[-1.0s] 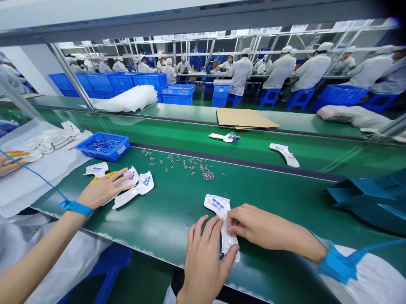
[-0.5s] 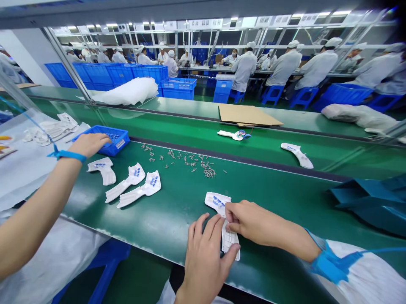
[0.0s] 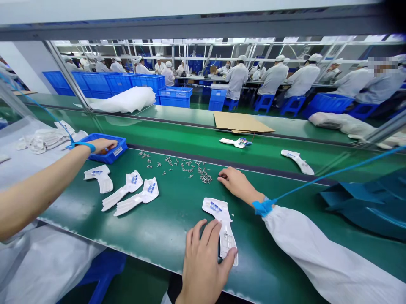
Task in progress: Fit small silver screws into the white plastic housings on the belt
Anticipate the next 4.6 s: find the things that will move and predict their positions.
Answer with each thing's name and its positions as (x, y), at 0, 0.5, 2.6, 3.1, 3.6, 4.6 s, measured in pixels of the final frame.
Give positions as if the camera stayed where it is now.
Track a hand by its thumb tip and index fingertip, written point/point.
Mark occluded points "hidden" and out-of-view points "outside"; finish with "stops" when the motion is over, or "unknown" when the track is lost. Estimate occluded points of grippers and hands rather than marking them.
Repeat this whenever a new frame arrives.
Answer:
white plastic housing with blue print: (222, 221) (218, 219) (279, 147) stops
white plastic housing with blue print: (141, 197) (141, 197) hidden (213, 222) (217, 224) (205, 224)
right hand: (221, 178)/(220, 177) (233, 221)/(234, 228) (219, 170)/(213, 165) (220, 181)/(218, 185) (212, 240)/(210, 234) (210, 229)/(216, 239)

